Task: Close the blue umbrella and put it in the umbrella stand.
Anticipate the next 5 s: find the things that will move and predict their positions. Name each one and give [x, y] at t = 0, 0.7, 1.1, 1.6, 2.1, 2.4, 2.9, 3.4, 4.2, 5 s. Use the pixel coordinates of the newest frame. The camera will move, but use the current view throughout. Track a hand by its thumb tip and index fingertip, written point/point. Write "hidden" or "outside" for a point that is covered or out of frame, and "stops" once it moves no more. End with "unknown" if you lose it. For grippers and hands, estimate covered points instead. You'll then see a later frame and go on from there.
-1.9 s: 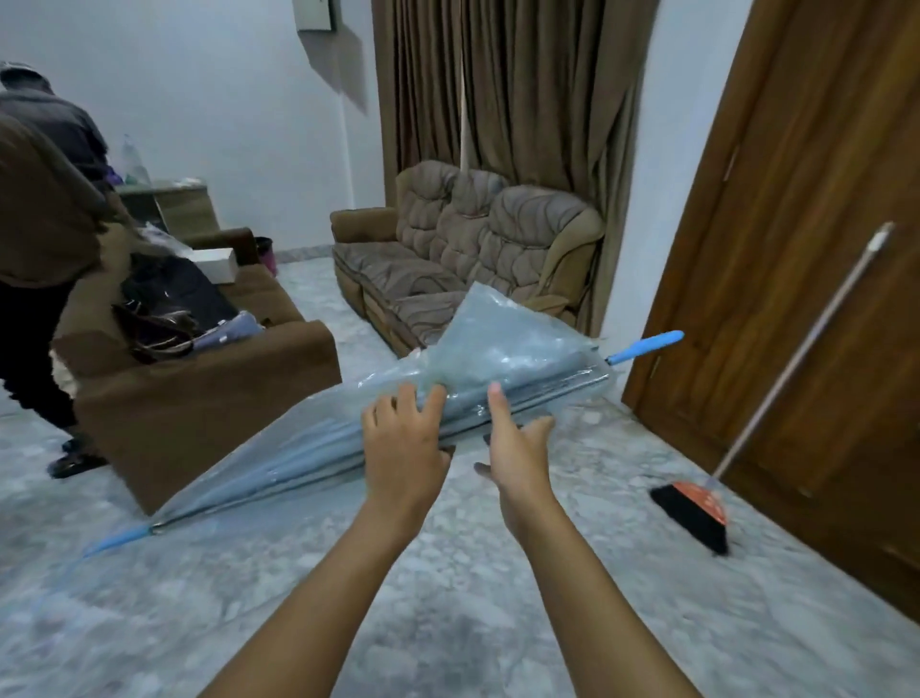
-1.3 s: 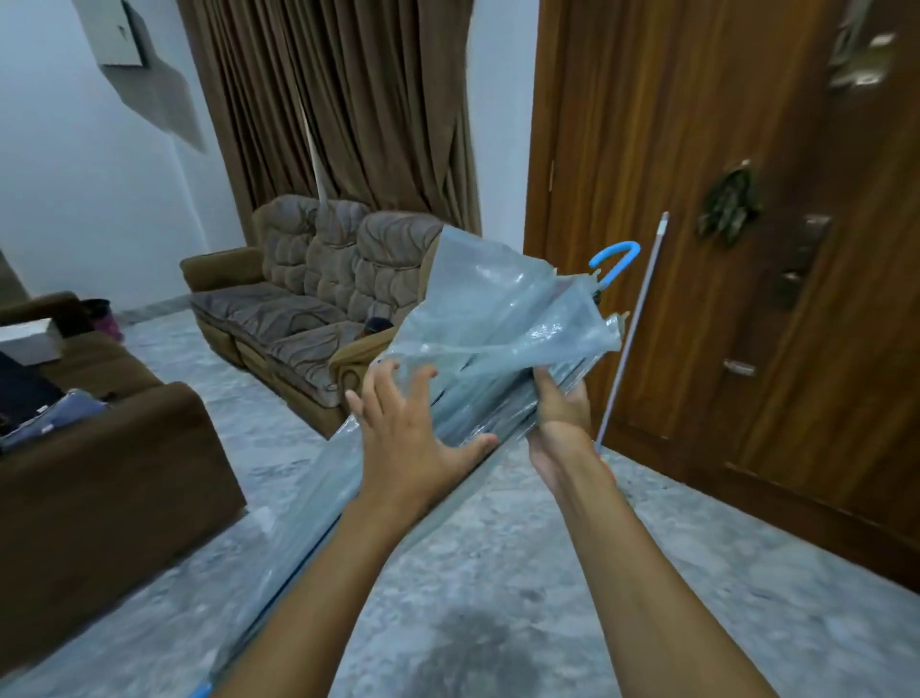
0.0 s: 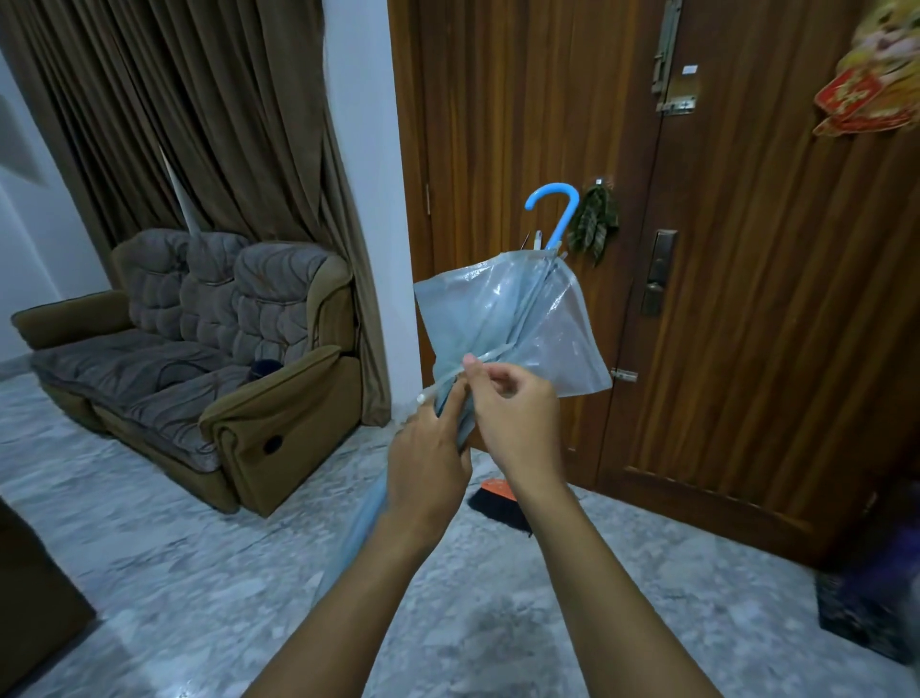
translucent blue umbrella: [443, 403] [421, 446] [438, 430] [452, 426] [447, 428] [439, 426] [462, 431] [454, 413] [476, 422] [472, 453]
left hand: [466, 444]/[463, 370] [444, 409]/[416, 354] [437, 401]/[434, 356] [434, 383]/[419, 346] [480, 407]/[454, 354] [446, 390]/[429, 349] [470, 395]/[465, 394] [485, 336]/[466, 375] [428, 301]/[468, 337] [444, 310]/[437, 311]
right hand: [470, 353]/[469, 372] [479, 361]/[469, 375] [476, 336]/[473, 349] [472, 330]/[478, 347] [468, 342]/[467, 355] [462, 349]/[461, 350] [476, 348]/[478, 354] [466, 373]/[460, 369] [471, 377]/[475, 385] [466, 400]/[476, 411]

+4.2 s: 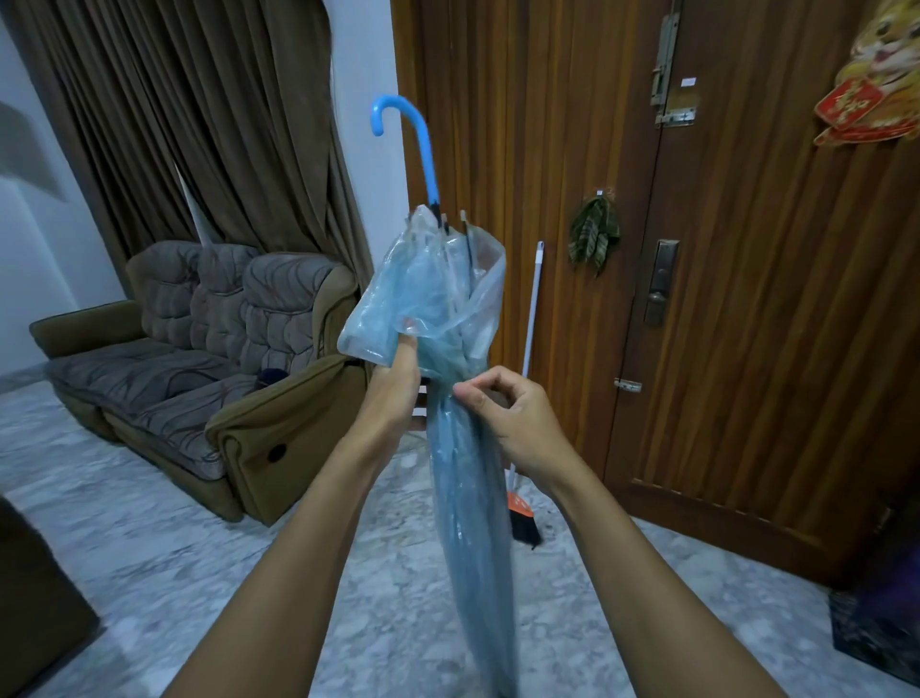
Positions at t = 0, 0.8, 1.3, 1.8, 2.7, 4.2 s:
translucent blue umbrella: [460, 432] [457, 463] [463, 468] [460, 479] [457, 453] [473, 431]
left hand: [412, 312]/[455, 347] [430, 321]/[424, 321] [450, 348]/[446, 319] [461, 315]/[451, 278] [481, 431]/[468, 374] [504, 432]/[465, 357]
right hand: [455, 387]/[460, 394] [452, 410]/[463, 421] [471, 410]/[475, 417] [478, 413]/[481, 423] [476, 389]/[477, 394] [489, 365]/[492, 373]

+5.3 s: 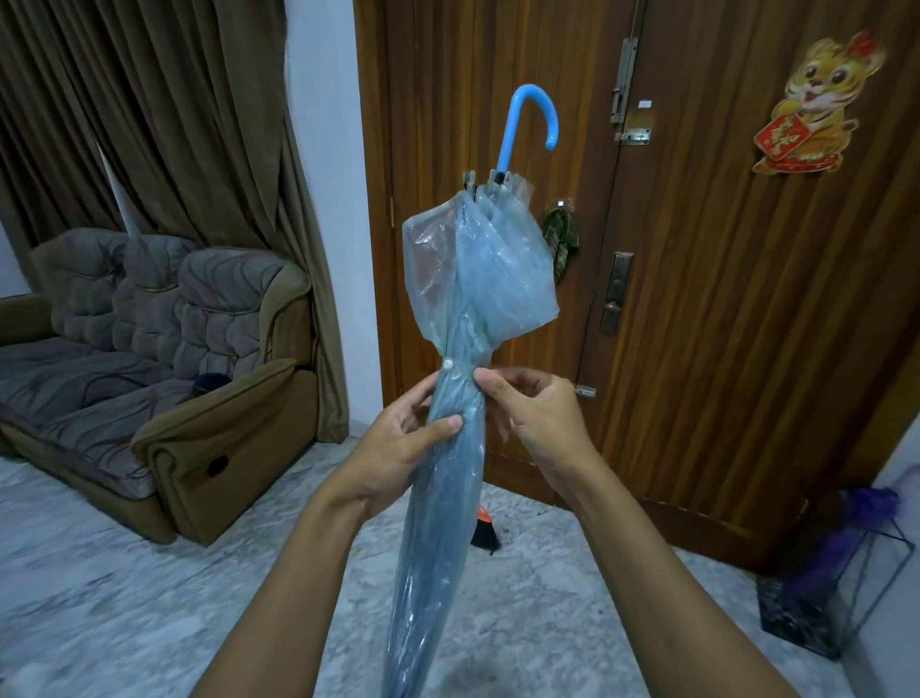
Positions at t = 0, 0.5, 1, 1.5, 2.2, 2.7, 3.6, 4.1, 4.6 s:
translucent blue umbrella: [453, 432] [494, 393] [522, 380] [515, 380] [484, 365] [491, 380] [496, 390] [513, 399] [592, 400]
left hand: [465, 425]/[463, 374] [518, 385]/[505, 331] [537, 365]/[540, 334] [521, 358]/[510, 328] [497, 353]/[492, 317] [499, 360]/[506, 334] [508, 366]/[506, 323] [521, 373]/[520, 332] [607, 402]/[606, 363]
right hand: [482, 370]/[478, 379] [513, 342]/[521, 351] [545, 327]/[554, 332] [532, 328]/[535, 333] [512, 322]/[509, 320] [519, 327]/[513, 320] [523, 337]/[516, 335] [534, 342]/[551, 335] [607, 347]/[650, 331]

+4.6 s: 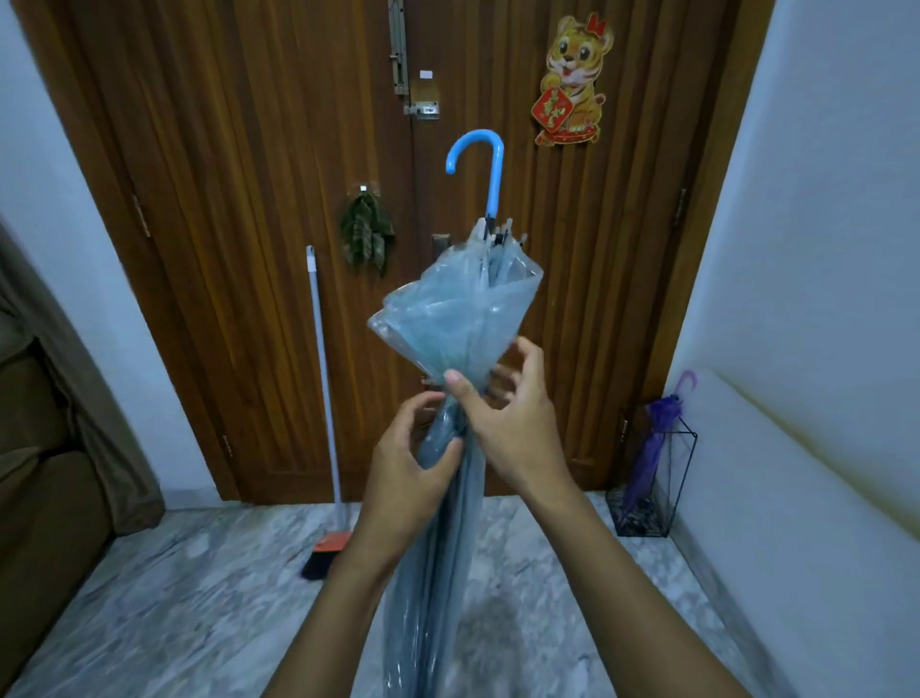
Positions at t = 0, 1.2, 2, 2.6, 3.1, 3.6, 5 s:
translucent blue umbrella: [446, 446] [709, 318] [688, 301] [674, 312] [674, 313] [659, 393] [657, 417]
left hand: [463, 440]/[450, 392] [714, 348]/[698, 324] [685, 291]/[676, 274] [686, 291]/[667, 279] [679, 309]/[663, 291] [664, 368]/[656, 363] [653, 408]/[654, 399]
right hand: [448, 377]/[491, 343] [697, 295]/[714, 292] [690, 301]/[697, 295] [681, 318]/[683, 313] unknown

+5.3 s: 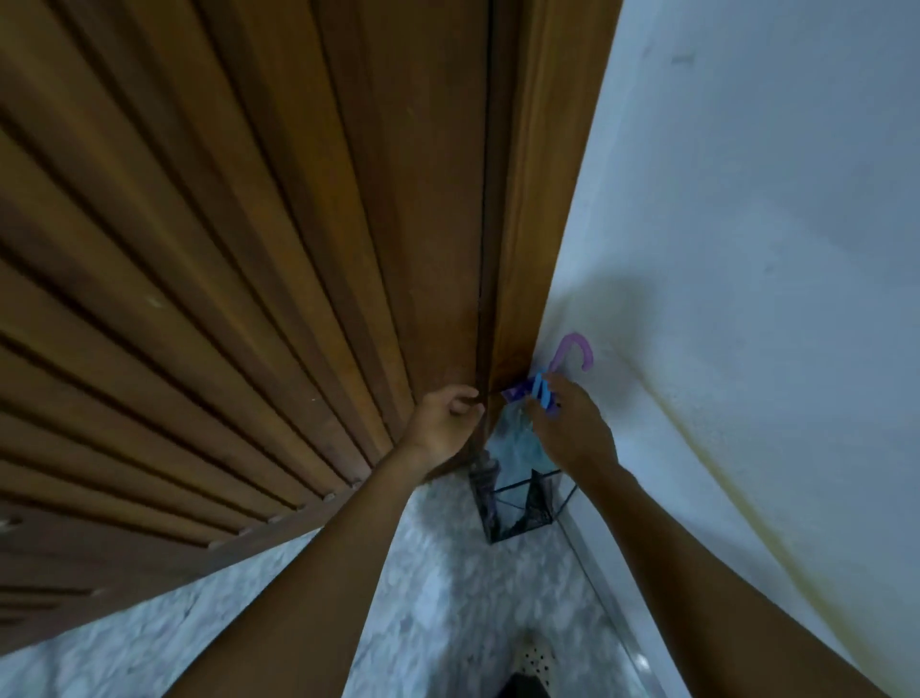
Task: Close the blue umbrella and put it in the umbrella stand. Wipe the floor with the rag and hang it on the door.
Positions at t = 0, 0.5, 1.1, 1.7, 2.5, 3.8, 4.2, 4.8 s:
green checked rag: hidden hidden hidden hidden hidden hidden outside [578, 610]
left hand: [478, 411]/[478, 401] outside unknown
right hand: [527, 396]/[539, 378] outside/[14, 244] unknown

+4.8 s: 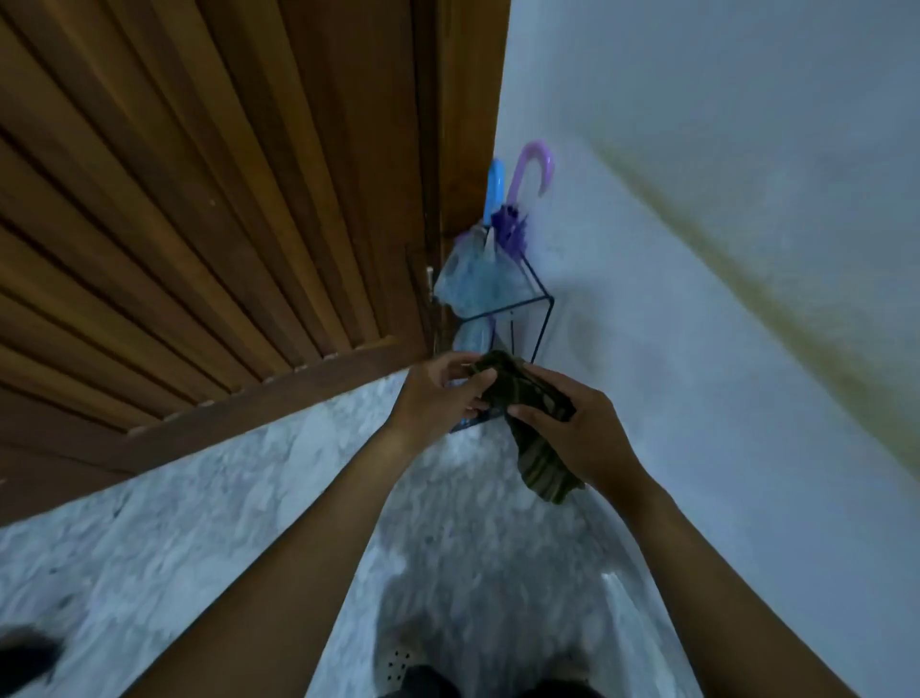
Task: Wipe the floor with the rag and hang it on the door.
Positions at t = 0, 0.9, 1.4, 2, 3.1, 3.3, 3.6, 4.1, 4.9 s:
green checked rag: [532, 420] [514, 423] [485, 455] [500, 450] [459, 462] [433, 449] [406, 387] [407, 386] [472, 453]
left hand: [489, 379]/[484, 370] [457, 478]/[426, 444] [457, 477]/[425, 444] [457, 477]/[426, 443] [395, 457]/[364, 427] [396, 457]/[365, 425] [396, 457]/[366, 424] [396, 458]/[366, 425] [414, 462]/[401, 447]
right hand: [512, 409]/[519, 367] [526, 439]/[521, 423] [468, 463]/[470, 452] [483, 457]/[486, 443] [451, 476]/[447, 459] [424, 461]/[416, 446] [403, 392]/[397, 382] [408, 398]/[393, 384] [463, 469]/[463, 457]

